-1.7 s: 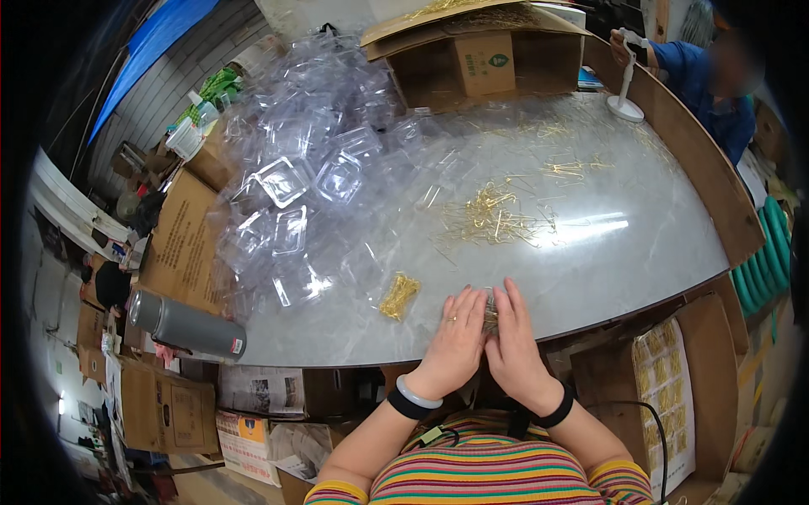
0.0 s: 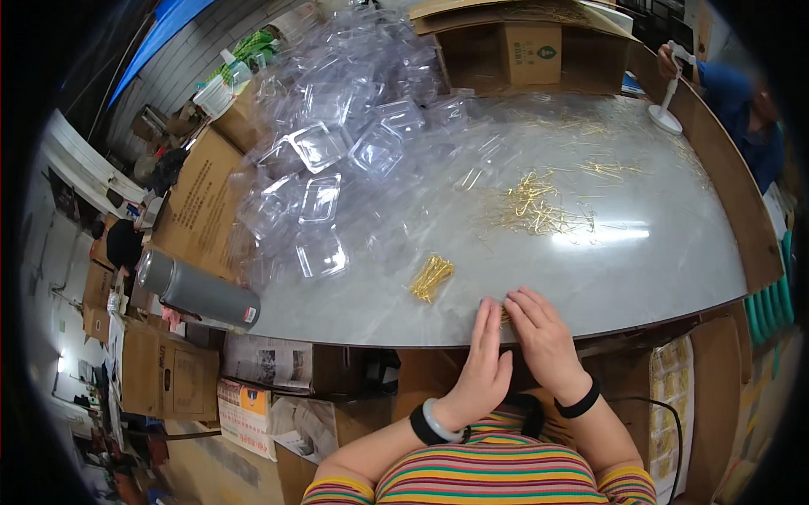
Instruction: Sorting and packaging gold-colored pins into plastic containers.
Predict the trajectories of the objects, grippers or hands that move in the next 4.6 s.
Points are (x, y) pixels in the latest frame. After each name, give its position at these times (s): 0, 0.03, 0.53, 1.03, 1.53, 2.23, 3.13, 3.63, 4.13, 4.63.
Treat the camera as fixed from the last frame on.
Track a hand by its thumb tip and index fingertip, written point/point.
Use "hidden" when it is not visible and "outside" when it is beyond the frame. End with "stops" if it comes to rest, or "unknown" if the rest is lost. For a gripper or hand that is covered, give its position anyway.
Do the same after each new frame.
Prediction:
clear plastic tray of gold pins: (431, 278) (431, 278) (431, 278) (439, 328) (490, 371) (479, 312) (498, 315) (502, 312) (499, 310) (493, 311)
small bunch of gold pins: (504, 314) (506, 315) (501, 310) (503, 311) (494, 331) hidden hidden hidden hidden hidden
left hand: (502, 358)/(495, 305) (506, 355)/(499, 302) (402, 311)/(411, 310) (414, 341)/(421, 348) (464, 373)/(471, 379) (465, 315)/(458, 304) (497, 337)/(480, 283) (493, 335)/(486, 295) (501, 339)/(486, 293) (497, 339)/(476, 288)
right hand: (523, 329)/(511, 302) (523, 329)/(511, 302) (526, 323)/(515, 300) (527, 320)/(517, 303) (517, 344)/(505, 321) (498, 317)/(495, 299) (518, 323)/(524, 283) (516, 320)/(528, 286) (535, 318)/(540, 317) (495, 330)/(516, 292)

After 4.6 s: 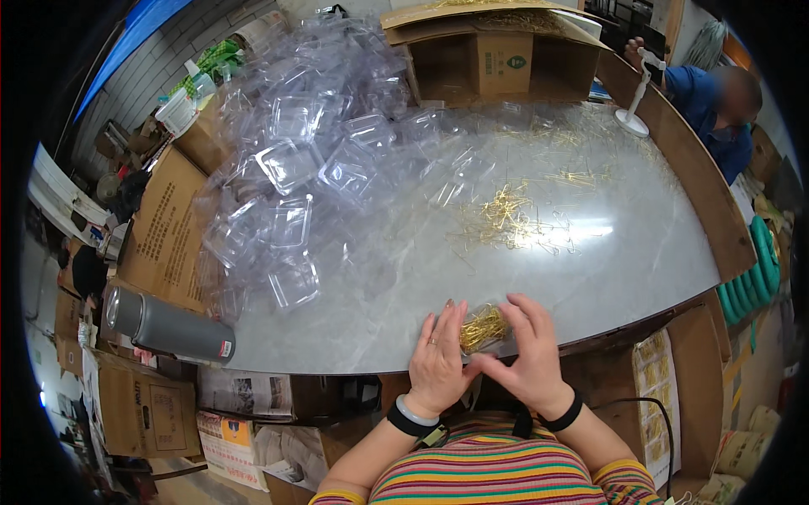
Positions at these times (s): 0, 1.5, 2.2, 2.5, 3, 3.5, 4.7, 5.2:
clear plastic tray of gold pins: (483, 330) (486, 332) (487, 321) (487, 321) (488, 322) (498, 320) (646, 263) (646, 261)
left hand: (484, 354)/(461, 307) (491, 369)/(476, 315) (491, 367)/(477, 313) (487, 367)/(475, 312) (480, 373)/(436, 301) (484, 367)/(458, 306) (460, 351)/(434, 304) (457, 352)/(433, 305)
right hand: (484, 346)/(504, 309) (487, 356)/(490, 315) (504, 353)/(510, 303) (501, 348)/(487, 309) (501, 340)/(496, 305) (503, 336)/(502, 300) (636, 273)/(651, 247) (632, 268)/(649, 246)

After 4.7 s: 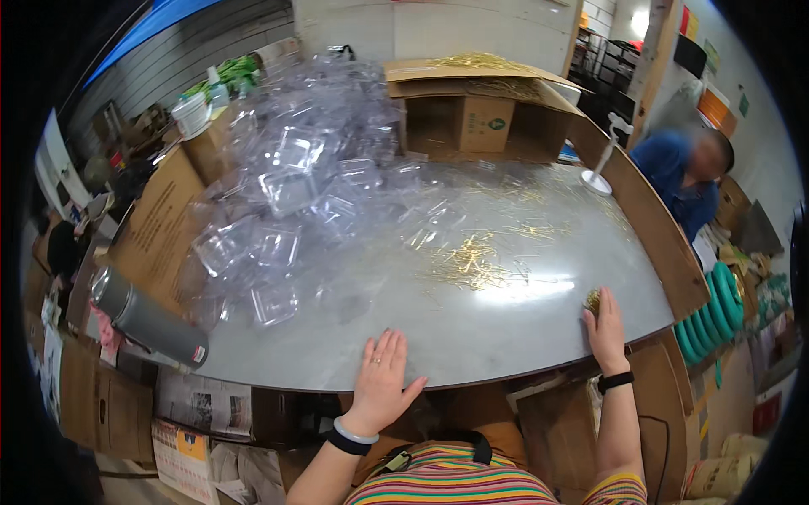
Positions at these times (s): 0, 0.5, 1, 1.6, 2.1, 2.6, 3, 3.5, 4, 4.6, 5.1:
large bunch of gold pins: (470, 264) (470, 264) (470, 264) (465, 258) (439, 275) (439, 285) (437, 301) (480, 305) (468, 315) (458, 328) (467, 333)
left hand: (421, 379)/(399, 335) (418, 380)/(398, 336) (417, 379)/(397, 338) (424, 376)/(402, 336) (431, 373)/(405, 333) (428, 372)/(402, 332) (436, 376)/(428, 338) (435, 372)/(408, 329) (424, 381)/(414, 353) (466, 376)/(440, 321) (451, 368)/(448, 328)
right hand: (587, 314)/(601, 290) (583, 310)/(600, 290) (588, 292)/(596, 279) (469, 296)/(456, 278) (458, 292)/(438, 280) (450, 295)/(432, 283) (458, 303)/(443, 294) (475, 359)/(476, 321) (449, 363)/(448, 335) (473, 363)/(464, 339) (495, 332)/(508, 306)

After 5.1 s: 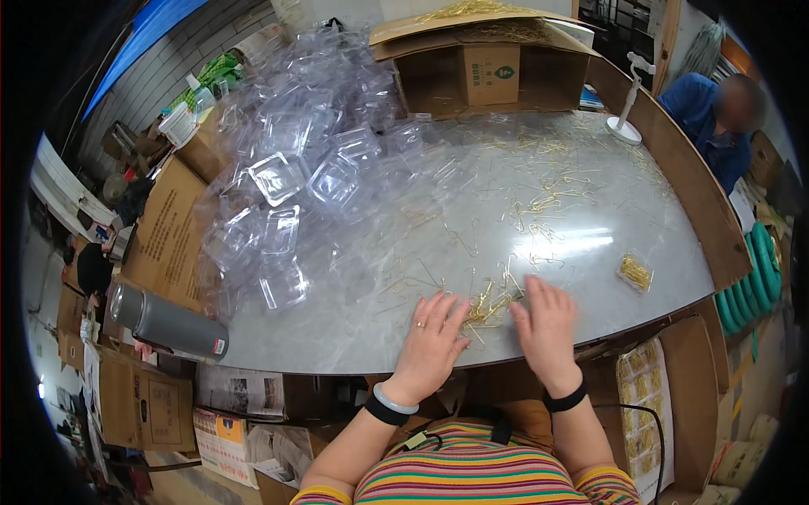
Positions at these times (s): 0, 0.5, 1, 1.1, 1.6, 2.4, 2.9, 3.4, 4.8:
large bunch of gold pins: (484, 308) (472, 322) (485, 318) (475, 316) (471, 316) (474, 321) (460, 315) (456, 325) (471, 325)
left hand: (469, 345)/(464, 302) (473, 350)/(459, 301) (466, 344)/(476, 307) (466, 341)/(468, 301) (473, 347)/(460, 299) (466, 343)/(468, 315) (460, 360)/(443, 305) (448, 340)/(444, 307) (466, 354)/(463, 303)
right hand: (517, 305)/(532, 276) (493, 330)/(486, 304) (491, 339)/(487, 301) (482, 343)/(478, 306) (497, 332)/(483, 307) (480, 362)/(476, 293) (475, 338)/(483, 304) (463, 351)/(456, 307) (485, 347)/(476, 306)

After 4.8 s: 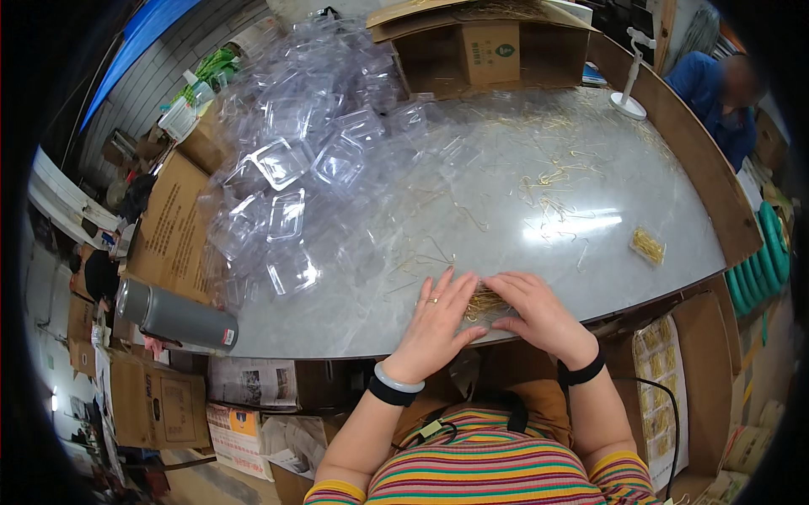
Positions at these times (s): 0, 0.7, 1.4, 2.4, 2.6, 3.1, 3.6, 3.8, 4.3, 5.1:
large bunch of gold pins: (483, 302) (487, 305) (475, 305) (460, 310) (452, 306) (465, 312) (479, 300) (477, 301) (474, 302) (469, 299)
left hand: (479, 333)/(474, 280) (481, 330)/(480, 289) (477, 327)/(468, 271) (447, 335)/(428, 293) (452, 328)/(441, 287) (458, 328)/(461, 284) (471, 326)/(468, 282) (472, 325)/(466, 282) (470, 325)/(464, 283) (465, 326)/(455, 278)
right hand: (498, 324)/(488, 282) (495, 334)/(495, 274) (502, 314)/(485, 272) (475, 328)/(477, 285) (466, 322)/(464, 285) (477, 330)/(466, 295) (494, 327)/(501, 269) (480, 335)/(488, 271) (494, 312)/(488, 283) (485, 333)/(477, 320)

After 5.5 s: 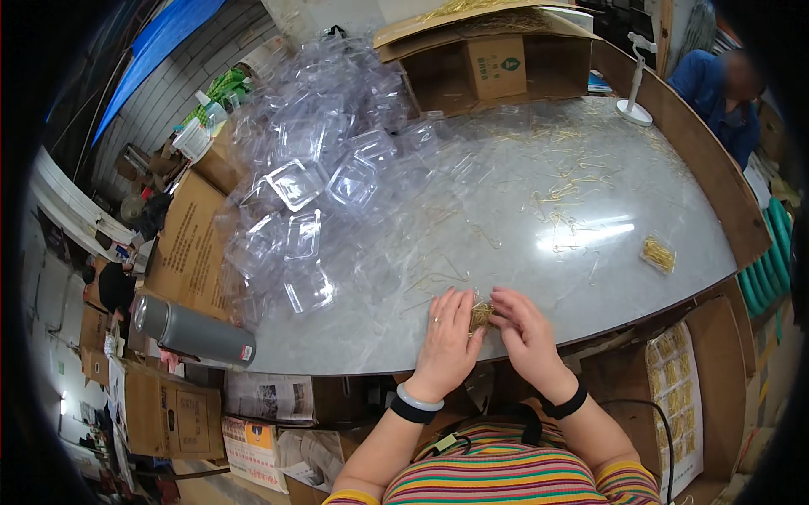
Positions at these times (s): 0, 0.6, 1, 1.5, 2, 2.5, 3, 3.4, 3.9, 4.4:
large bunch of gold pins: (480, 314) (486, 323) (475, 323) (478, 324) (463, 327) (460, 324) (465, 320) (473, 325) (472, 326) (482, 327)
left hand: (483, 332)/(469, 292) (478, 341)/(478, 298) (476, 341)/(466, 286) (467, 348)/(461, 297) (463, 349)/(461, 302) (471, 347)/(450, 306) (466, 347)/(454, 307) (468, 341)/(468, 304) (473, 344)/(460, 297) (474, 342)/(475, 304)
right hand: (507, 325)/(499, 293) (544, 300)/(540, 272) (491, 317)/(479, 298) (489, 337)/(487, 304) (495, 338)/(476, 323) (483, 334)/(471, 307) (484, 333)/(474, 302) (493, 338)/(476, 312) (492, 334)/(471, 297) (489, 346)/(479, 294)

